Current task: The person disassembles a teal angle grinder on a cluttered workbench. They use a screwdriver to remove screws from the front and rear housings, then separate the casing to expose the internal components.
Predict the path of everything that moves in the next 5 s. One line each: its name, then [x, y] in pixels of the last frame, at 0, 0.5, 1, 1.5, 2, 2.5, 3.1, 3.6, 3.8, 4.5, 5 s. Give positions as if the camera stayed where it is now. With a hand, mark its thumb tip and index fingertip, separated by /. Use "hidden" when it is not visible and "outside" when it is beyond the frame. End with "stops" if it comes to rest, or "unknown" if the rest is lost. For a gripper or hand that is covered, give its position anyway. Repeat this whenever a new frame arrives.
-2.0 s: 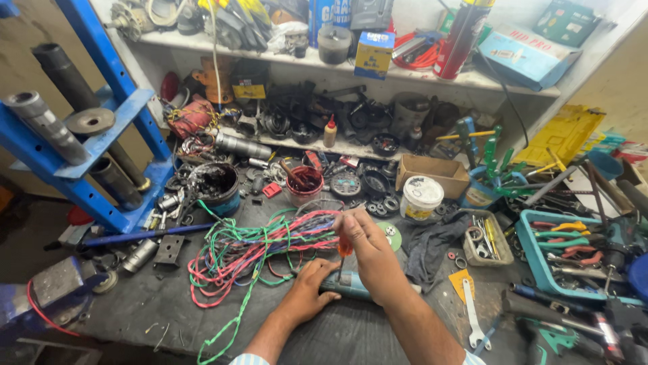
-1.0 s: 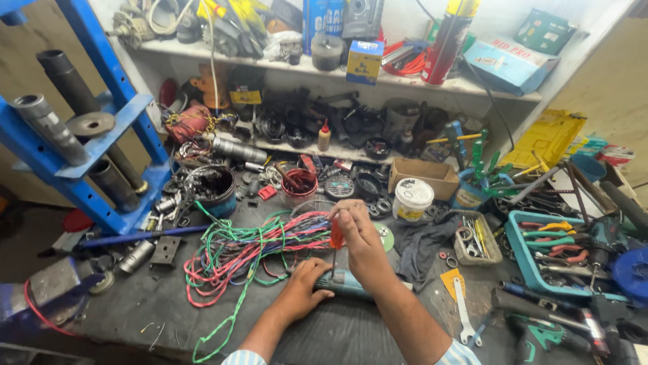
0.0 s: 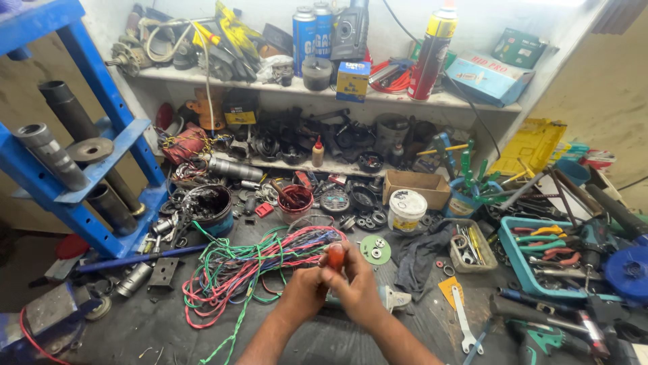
left hand: [331, 281]/[341, 267] [332, 292]/[331, 283] [328, 290]/[330, 284] [329, 292]/[330, 285] [329, 298]/[335, 285] [336, 296]/[334, 284] [331, 293]/[337, 284] [335, 290]/[339, 287] [333, 290]/[337, 287] [332, 292]/[334, 287] [331, 304]/[332, 287]
right hand: [333, 272]/[328, 253] [335, 256]/[330, 252] [336, 248]/[331, 237] [342, 253]/[330, 254] [355, 230]/[340, 249] [368, 229]/[344, 246] [354, 236]/[340, 237] [352, 238]/[341, 235] [355, 236]/[343, 238] [359, 236]/[340, 236] [349, 231]/[334, 241]

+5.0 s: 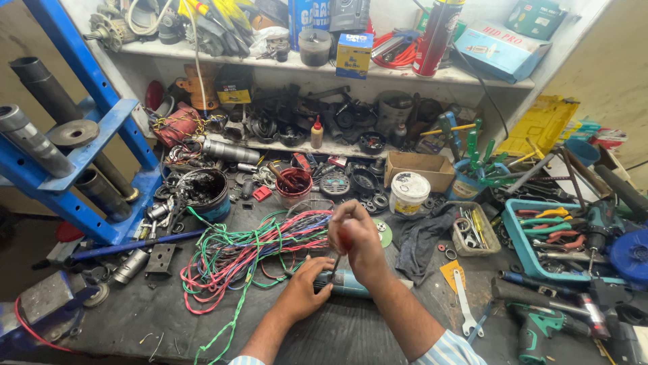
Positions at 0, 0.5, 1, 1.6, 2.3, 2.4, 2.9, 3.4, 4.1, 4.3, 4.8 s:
long red-handled screwdriver: [339, 255] [339, 257] [345, 255] [334, 260] [388, 246] [429, 241] [424, 266] stops
left hand: [331, 287]/[332, 271] [331, 286]/[331, 274] [337, 277]/[343, 265] [340, 278]/[340, 257] [331, 283]/[327, 274] [333, 282]/[326, 274] [362, 257]/[361, 251] [335, 255]/[337, 241] [315, 273]/[317, 263] [320, 274]/[323, 265] [318, 282]/[321, 274]
right hand: [349, 218]/[335, 227] [355, 230]/[337, 230] [376, 219]/[334, 240] [333, 264]/[330, 257] [383, 253]/[381, 236] [416, 248]/[412, 235] [425, 267]/[427, 257] [474, 224]/[487, 222] [471, 233]/[483, 228] [470, 230]/[483, 224] [478, 243]/[462, 199]

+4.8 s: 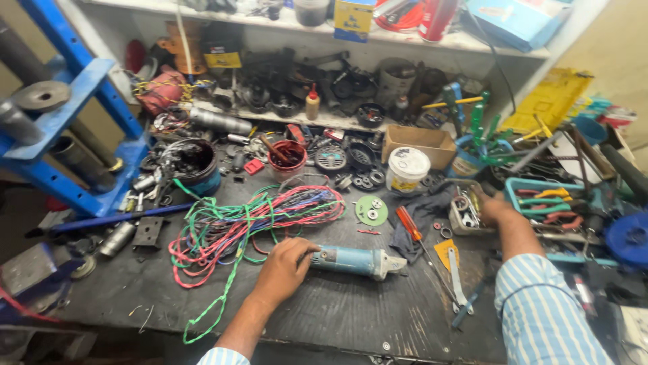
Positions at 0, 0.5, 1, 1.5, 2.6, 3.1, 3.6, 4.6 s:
small yellow screwdriver: hidden [488, 197] [326, 264] [322, 256] [311, 252] [316, 254] [307, 262] [304, 259]
small dark brush cover: hidden hidden hidden hidden hidden [330, 254] [335, 249] [382, 217]
left hand: [310, 257]/[314, 249] [298, 284]/[302, 276] [325, 272]/[334, 260] [314, 258]/[315, 255] [310, 254]/[310, 251] [308, 255]/[309, 251] [306, 268]/[302, 260] [305, 268]/[301, 256]
right hand: [473, 222]/[461, 177] [477, 207]/[484, 179] [335, 317]/[334, 302] [335, 270]/[340, 247] [333, 269]/[337, 250] [334, 262]/[336, 246] [340, 251]/[340, 248] [378, 220]/[379, 213]

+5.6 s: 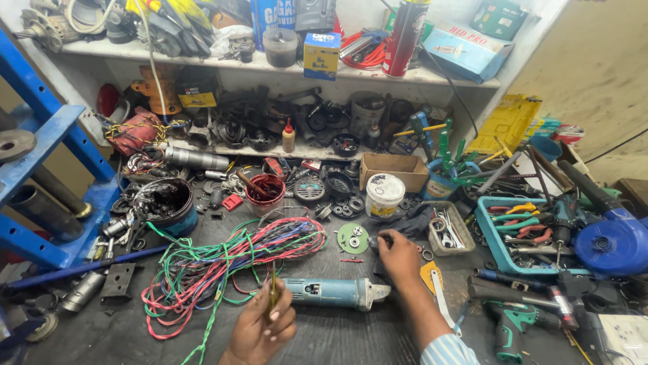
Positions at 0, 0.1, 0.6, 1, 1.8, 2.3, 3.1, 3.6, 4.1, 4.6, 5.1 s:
teal angle grinder: [333, 293] [333, 293] [332, 291] [334, 293] [334, 297] [333, 296] [333, 294] [334, 293] [332, 295] [338, 286] [341, 273]
small yellow screwdriver: [273, 289] [288, 304] [300, 293] [309, 293] [299, 302] [303, 297] [305, 292] [297, 287] [315, 277] [315, 237] [313, 263]
small dark brush cover: [386, 240] [371, 236] stops
left hand: [280, 288]/[298, 290] [283, 288]/[298, 287] [293, 296]/[300, 290] [298, 294]/[297, 292] [300, 307]/[293, 294] [298, 298]/[297, 296] [302, 300]/[297, 293] [311, 314]/[299, 287] [311, 309]/[310, 273] [323, 291]/[309, 263] [336, 266]/[324, 271]
right hand: [379, 239]/[381, 233] [375, 238]/[379, 231] [337, 302]/[340, 272] [338, 311]/[341, 276] [336, 317]/[340, 283] [336, 316]/[340, 281] [338, 314]/[338, 276] [338, 312]/[338, 276] [338, 316]/[348, 285] [348, 313]/[355, 276] [357, 292]/[355, 259]

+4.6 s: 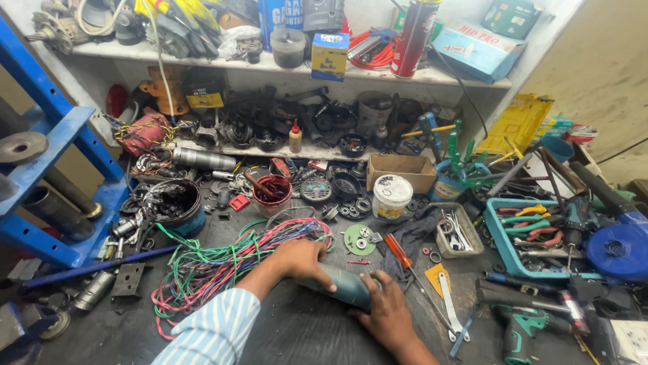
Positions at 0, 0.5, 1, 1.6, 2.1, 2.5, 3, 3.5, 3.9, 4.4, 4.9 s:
teal angle grinder: [344, 287] [348, 274] [343, 307] [338, 321] [343, 295] stops
long red-handled screwdriver: [411, 271] [411, 271] [411, 271] [411, 271] [411, 271] [411, 271] [405, 265] [428, 231] [345, 251] [324, 255] [324, 258]
small yellow screwdriver: [322, 238] [324, 267] [327, 297] [294, 300] [302, 317] [298, 302] [301, 285] [279, 294] stops
left hand: [329, 292]/[316, 263] [343, 267]/[330, 272] [318, 326]/[314, 284] [306, 317]/[300, 280] [310, 308]/[308, 274] [309, 306]/[305, 275] [295, 272]/[296, 264] [314, 308]/[315, 276] [320, 289]/[322, 277] [319, 283]/[319, 276] [320, 291]/[318, 280]
right hand: [355, 314]/[362, 277] [364, 294]/[362, 260] [359, 329]/[365, 285] [366, 359]/[363, 306] [358, 314]/[368, 272] [361, 311]/[361, 271] [389, 248]/[398, 236] [423, 217]/[425, 205] [373, 198]/[357, 211] [340, 205]/[325, 215] [339, 206]/[323, 221]

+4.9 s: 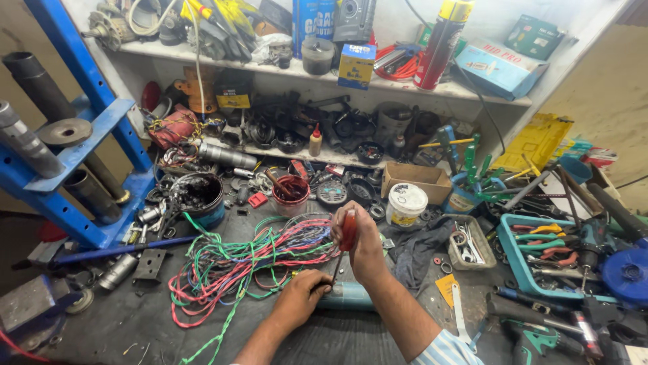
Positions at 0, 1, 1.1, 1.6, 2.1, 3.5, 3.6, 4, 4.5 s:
right hand: [357, 208]/[340, 222] [352, 200]/[336, 209] [353, 202]/[335, 209] [355, 211]/[340, 210] [353, 208]/[345, 223] [344, 219]/[345, 243] [343, 218]/[343, 239] [349, 208]/[338, 217] [353, 209]/[345, 214]

